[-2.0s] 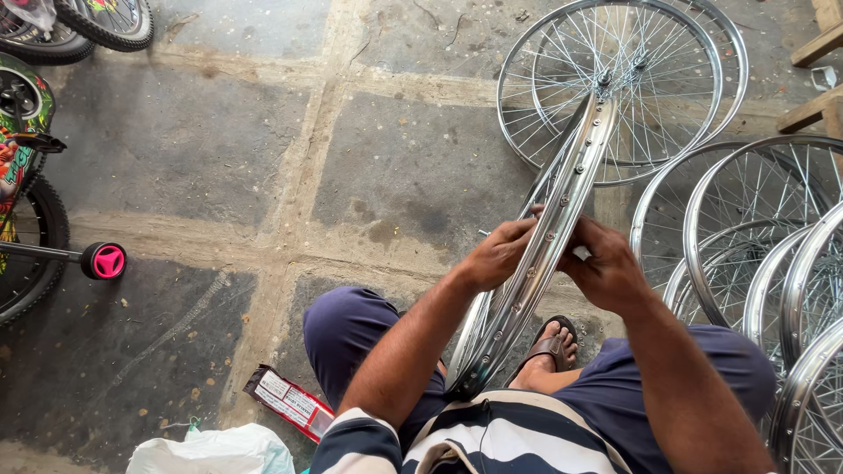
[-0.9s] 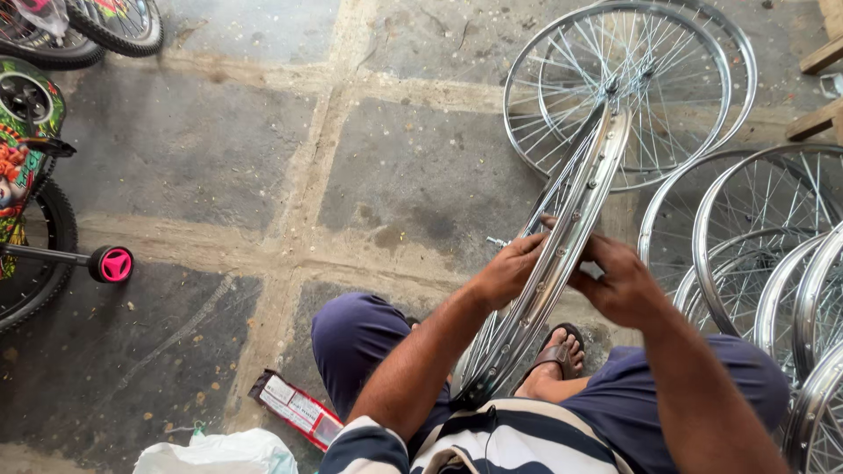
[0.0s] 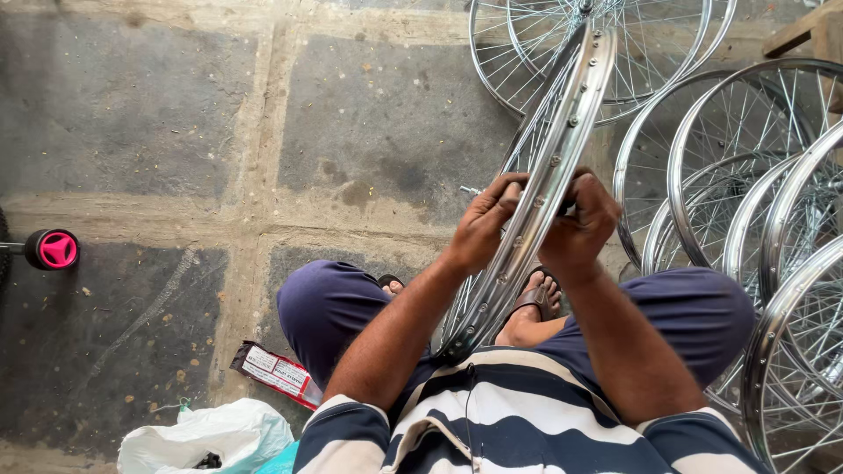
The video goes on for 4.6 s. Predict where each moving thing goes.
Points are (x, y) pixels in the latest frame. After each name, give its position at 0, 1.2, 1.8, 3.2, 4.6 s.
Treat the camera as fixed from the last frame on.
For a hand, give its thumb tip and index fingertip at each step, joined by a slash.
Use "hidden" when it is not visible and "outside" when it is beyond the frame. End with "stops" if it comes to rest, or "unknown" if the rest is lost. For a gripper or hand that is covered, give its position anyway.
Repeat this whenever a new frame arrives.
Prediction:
chrome spoked bicycle wheel: (529, 204) (532, 195) (539, 180) stops
left hand: (511, 192)/(533, 181) (535, 246)/(539, 170) (534, 266)/(532, 203) (540, 269)/(505, 192) (536, 288)/(476, 206)
right hand: (517, 196)/(557, 204) (542, 202)/(545, 177) (527, 224)/(520, 190) (527, 203)/(533, 183) (536, 240)/(533, 192)

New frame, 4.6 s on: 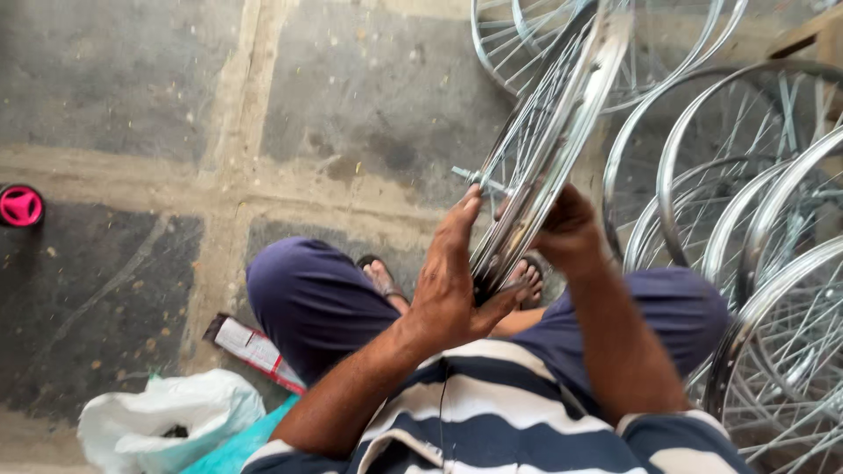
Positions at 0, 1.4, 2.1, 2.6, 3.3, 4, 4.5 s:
chrome spoked bicycle wheel: (533, 178) (525, 206) (525, 206) (526, 199) (524, 199) (529, 196) (530, 190)
small metal spoke wrench: hidden (567, 231) (569, 228) (565, 224) (549, 236) (560, 224) hidden
left hand: (524, 294)/(469, 205) (509, 213)/(533, 205) (505, 212)/(527, 203) (508, 209)/(525, 201) (494, 217)/(524, 208) (497, 218)/(522, 207) (504, 176)/(512, 165)
right hand: (529, 243)/(530, 194) (517, 237)/(521, 191) (526, 211)/(541, 201) (528, 202)/(546, 185) (514, 221)/(537, 215) (514, 219)/(532, 186) (511, 221)/(527, 209)

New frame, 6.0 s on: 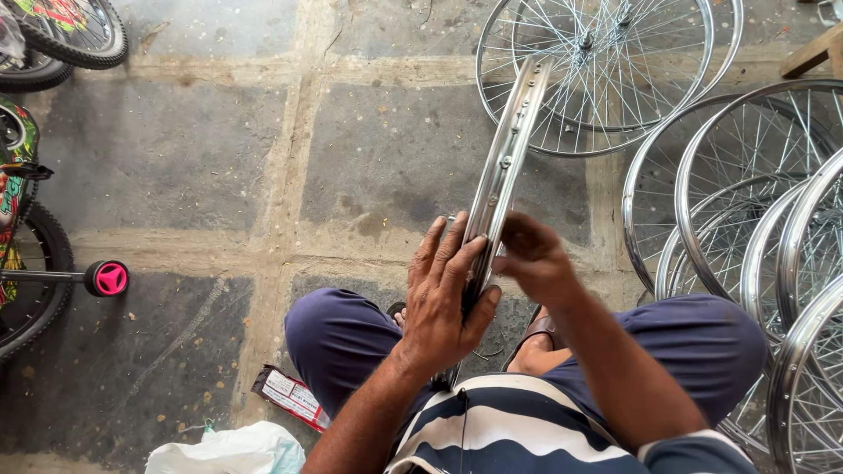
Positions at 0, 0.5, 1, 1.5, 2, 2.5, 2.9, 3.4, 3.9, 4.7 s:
chrome spoked bicycle wheel: (490, 217) (498, 218) (497, 216) (489, 219) (489, 216) (489, 215) (490, 212) (490, 214) (496, 216) (496, 201)
left hand: (494, 289)/(477, 238) (499, 291)/(485, 240) (496, 290)/(481, 239) (492, 291)/(476, 239) (494, 290)/(478, 240) (492, 290)/(475, 237) (493, 291)/(449, 232) (499, 299)/(458, 233) (505, 305)/(461, 238) (507, 290)/(459, 214)
right hand: (496, 264)/(500, 226) (507, 248)/(509, 224) (480, 241)/(474, 232) (501, 270)/(499, 205) (502, 250)/(484, 237) (510, 247)/(492, 222) (507, 259)/(482, 239) (511, 259)/(504, 245) (479, 253)/(474, 228) (485, 252)/(500, 221)

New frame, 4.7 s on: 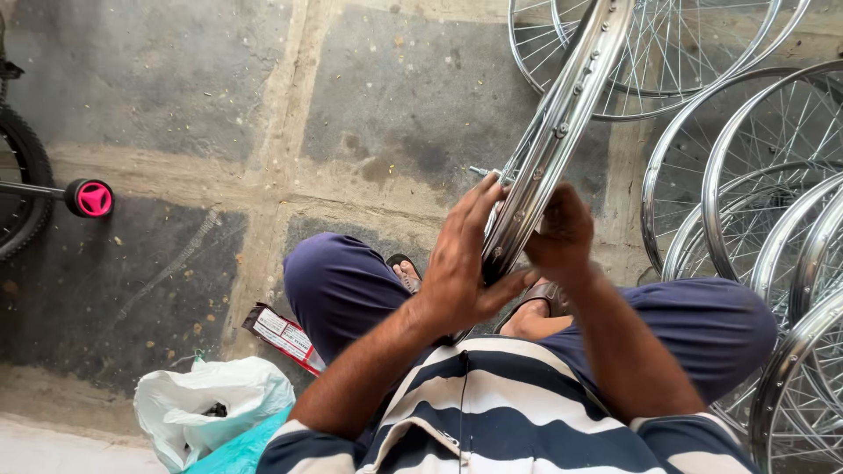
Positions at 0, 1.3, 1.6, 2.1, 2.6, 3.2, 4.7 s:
chrome spoked bicycle wheel: (533, 171) (543, 184) (547, 184) (546, 192) (549, 197) (541, 198) (536, 206)
left hand: (536, 271)/(495, 182) (541, 267)/(530, 210) (544, 272)/(534, 215) (546, 274)/(536, 219) (547, 278)/(538, 222) (543, 280)/(531, 223) (540, 287)/(530, 233)
right hand: (510, 226)/(531, 194) (536, 226)/(535, 202) (532, 226)/(527, 202) (550, 227)/(548, 209) (533, 229)/(532, 203) (535, 243)/(526, 211) (540, 242)/(524, 216)

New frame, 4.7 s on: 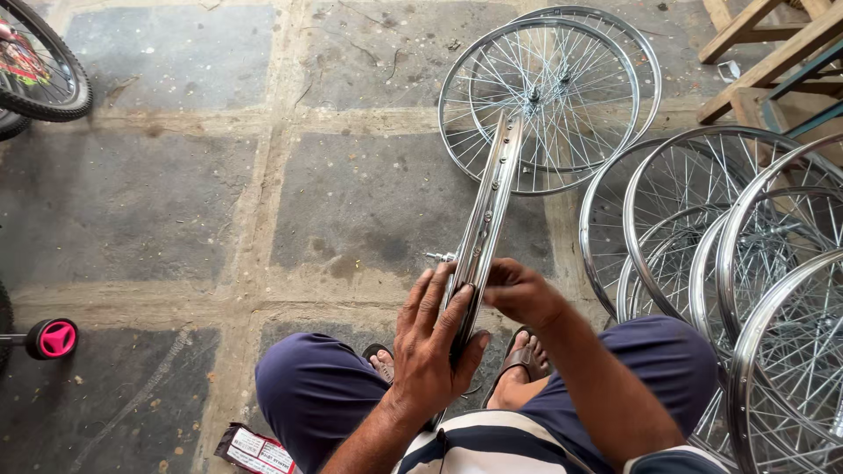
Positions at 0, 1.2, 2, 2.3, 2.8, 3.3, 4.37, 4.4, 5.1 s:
left hand: (485, 333)/(467, 286) (480, 343)/(431, 285) (482, 338)/(436, 277) (472, 322)/(446, 254) (449, 292)/(469, 279) (470, 281)/(490, 269) (507, 284)/(477, 196) (504, 286)/(475, 199) (481, 341)/(442, 262)
right hand: (484, 295)/(467, 275) (468, 313)/(467, 272) (466, 304)/(460, 277) (467, 284)/(475, 265) (474, 293)/(471, 272) (473, 278)/(484, 264) (511, 280)/(503, 255) (510, 280)/(506, 257) (468, 275)/(484, 259)

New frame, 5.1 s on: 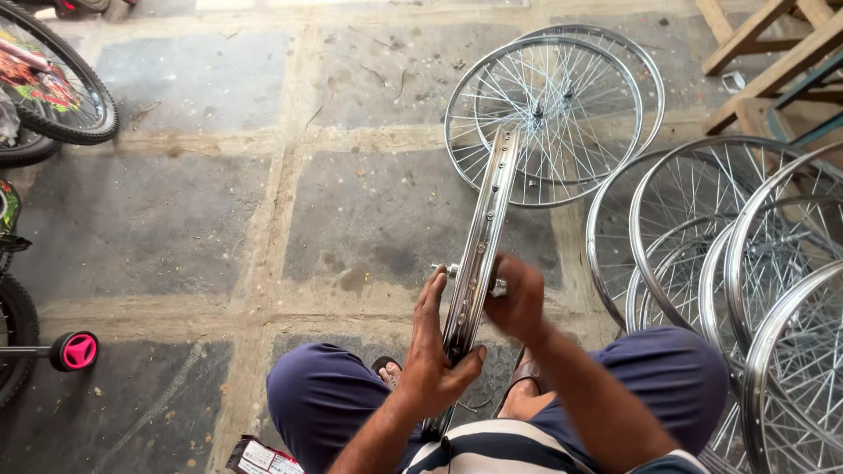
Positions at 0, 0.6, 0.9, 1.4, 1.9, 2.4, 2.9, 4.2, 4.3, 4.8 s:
chrome spoked bicycle wheel: (473, 276) (471, 273) (474, 273) (477, 269) (475, 270) (483, 259) (476, 249) (495, 245) (492, 251) (489, 263)
small metal spoke wrench: (498, 286) (495, 280) (496, 280) (498, 281) (497, 254) (548, 219) (546, 227) (514, 250) (523, 254) hidden
left hand: (476, 351)/(436, 274) (488, 354)/(448, 273) (470, 356)/(450, 277) (475, 354)/(453, 276) (473, 335)/(463, 307) (474, 291)/(450, 254) (453, 357)/(419, 305) (493, 273)/(458, 200) (480, 269)/(459, 206) (445, 373)/(430, 320)
right hand: (463, 287)/(478, 271) (462, 290)/(461, 266) (455, 291)/(450, 263) (471, 280)/(476, 257) (506, 259)/(506, 252) (564, 229)/(565, 222) (558, 233)/(559, 229) (533, 252)/(529, 249) (536, 250)/(533, 246) (519, 265)/(523, 253)

